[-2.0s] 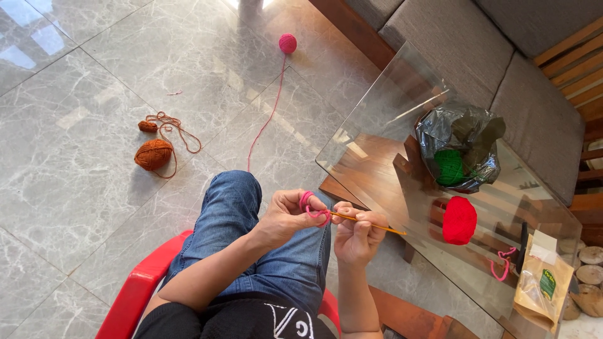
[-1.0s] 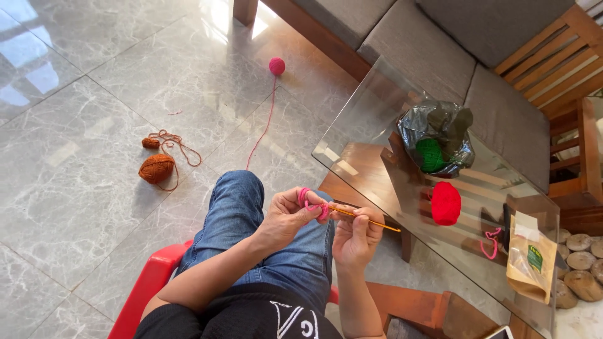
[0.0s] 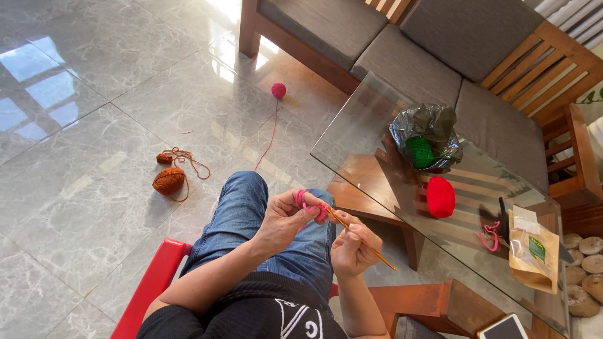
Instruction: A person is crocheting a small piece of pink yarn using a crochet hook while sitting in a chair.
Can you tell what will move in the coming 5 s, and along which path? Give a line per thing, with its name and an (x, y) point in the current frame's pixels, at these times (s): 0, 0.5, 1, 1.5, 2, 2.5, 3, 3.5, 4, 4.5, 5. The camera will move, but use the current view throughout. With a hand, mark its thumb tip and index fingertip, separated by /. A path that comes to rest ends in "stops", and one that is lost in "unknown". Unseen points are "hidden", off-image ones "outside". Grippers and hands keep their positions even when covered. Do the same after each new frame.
orange crochet hook: (359, 238) (352, 228) (361, 225) (355, 227) (354, 232) (363, 211) (383, 226) (377, 244) (381, 229) (378, 244) (361, 246)
small pink crochet piece: (320, 214) (322, 218) (336, 209) (329, 215) (337, 222) (330, 219) (332, 224) (337, 225) (332, 226) (332, 222) (339, 210)
left hand: (317, 209)/(319, 206) (322, 217)/(318, 197) (301, 200)/(305, 206) (329, 218)/(322, 172) (337, 226)/(328, 181) (330, 220)/(327, 184) (332, 225)/(330, 188) (340, 229)/(332, 187) (334, 224)/(330, 190) (333, 221)/(330, 193) (337, 215)/(328, 186)
right hand: (354, 230)/(355, 231) (341, 221)/(340, 218) (354, 219)/(353, 216) (348, 223)/(347, 221) (352, 228)/(351, 228) (373, 212)/(366, 210) (387, 230)/(378, 224) (372, 246)/(373, 237) (385, 234)/(377, 228) (370, 243)/(366, 233) (353, 245)/(351, 234)

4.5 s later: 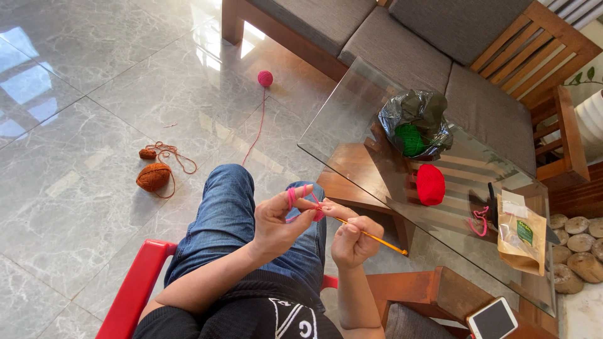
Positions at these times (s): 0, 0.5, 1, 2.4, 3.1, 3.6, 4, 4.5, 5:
orange crochet hook: (364, 233) (348, 235) (337, 226) (373, 214) (369, 228) (365, 206) (371, 207) (376, 221) (375, 218)
small pink crochet piece: (318, 214) (324, 202) (324, 206) (325, 214) (328, 207) (331, 205) (328, 205) (324, 210) (321, 210)
left hand: (320, 213)/(314, 186) (323, 207)/(313, 179) (327, 208)/(314, 171) (325, 211)/(325, 186) (331, 206)/(324, 183) (335, 206)/(329, 179) (331, 208)/(326, 179) (326, 208)/(324, 184) (323, 210)/(325, 186)
right hand: (355, 231)/(352, 223) (339, 234)/(337, 224) (327, 220)/(330, 216) (377, 214)/(370, 212) (365, 225)/(365, 224) (372, 205)/(365, 204) (378, 206)/(372, 205) (376, 221)/(370, 216) (379, 220)/(372, 216)

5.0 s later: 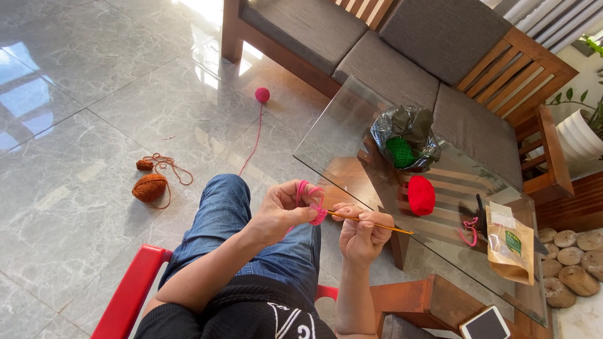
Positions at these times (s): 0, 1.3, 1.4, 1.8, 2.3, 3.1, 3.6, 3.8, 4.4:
orange crochet hook: (367, 222) (354, 214) (354, 216) (353, 222) (361, 228) (365, 247) (369, 226) (362, 214) (347, 208)
small pink crochet piece: (317, 215) (338, 225) (338, 227) (330, 215) (331, 214) (323, 215) (313, 224) (311, 224) (318, 206)
left hand: (318, 215)/(320, 192) (309, 196)/(310, 191) (315, 217)/(294, 221) (331, 214)/(327, 180) (332, 218)/(323, 184) (326, 214)/(323, 190) (315, 225)/(322, 209) (315, 226)/(322, 211) (324, 215)/(316, 190)
right hand: (371, 224)/(365, 220) (364, 212)/(354, 213) (364, 214)/(354, 214) (348, 220)/(345, 217) (354, 223)/(351, 217) (361, 250)/(360, 238) (373, 226)/(366, 224) (369, 214)/(360, 213) (352, 208)/(346, 207)

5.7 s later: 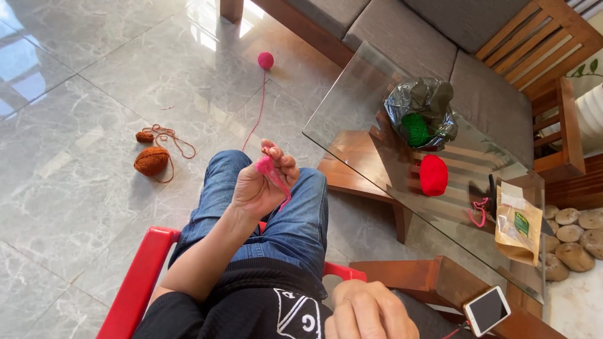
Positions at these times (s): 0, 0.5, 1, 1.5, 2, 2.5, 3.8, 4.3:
orange crochet hook: hidden hidden hidden (324, 106) (327, 107) (341, 99) (337, 109) (339, 109)
small pink crochet piece: (265, 166) (235, 67) outside (291, 106) (312, 120) (332, 114) (312, 110) (310, 110)
right hand: outside (369, 313)/(369, 318) (311, 221)/(297, 237) (305, 103)/(301, 94) (324, 106)/(319, 107) (340, 98)/(336, 101) (325, 103)/(323, 104) (324, 105)/(321, 105)

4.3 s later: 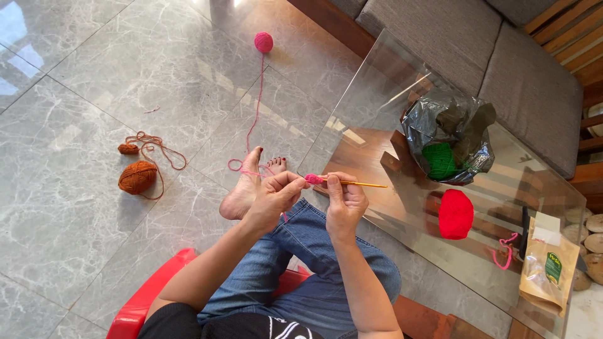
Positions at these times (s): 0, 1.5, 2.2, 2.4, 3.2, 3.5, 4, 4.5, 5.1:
orange crochet hook: (351, 183) (339, 184) (340, 187) (340, 188) (345, 184) (346, 186) (342, 187) (334, 186) (332, 188)
small pink crochet piece: (313, 179) (316, 190) (319, 197) (318, 198) (324, 196) (321, 197) (321, 199) (313, 202) (316, 207)
left hand: (303, 179)/(307, 184) (311, 191)/(313, 193) (293, 185)/(291, 187) (301, 196)/(309, 168) (314, 204)/(316, 200) (308, 190)/(309, 189) (300, 182)/(301, 193) (299, 179)/(298, 168) (294, 179)/(292, 177)
right hand: (330, 177)/(327, 174) (326, 180)/(323, 178) (327, 185)/(323, 187) (327, 187)/(322, 188) (338, 183)/(333, 184) (335, 185)/(330, 185) (334, 185)/(329, 187) (322, 188)/(318, 189) (321, 189)/(318, 191)

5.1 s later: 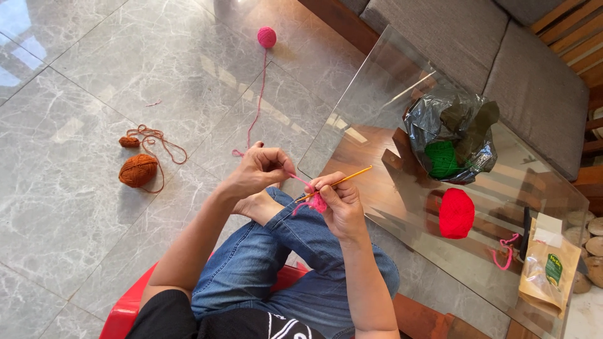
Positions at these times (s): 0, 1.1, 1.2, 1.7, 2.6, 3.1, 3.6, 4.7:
orange crochet hook: (334, 185) (345, 191) (348, 192) (350, 210) (321, 230) (343, 202) (350, 199) (351, 224)
small pink crochet piece: (318, 202) (326, 209) (325, 208) (317, 207) (311, 203) (313, 207) (309, 211) (305, 213)
left hand: (295, 175)/(294, 173) (285, 191)/(271, 198) (277, 196)/(261, 160) (308, 219)/(298, 161) (312, 205)/(278, 156) (312, 217)/(298, 154) (305, 218)/(290, 146) (303, 215)/(308, 164)
right hand: (323, 185)/(320, 187) (330, 195)/(327, 196) (331, 195)/(328, 196) (327, 204)/(327, 200) (310, 212)/(311, 209) (344, 202)/(336, 201) (347, 200)/(337, 200) (326, 219)/(324, 215)

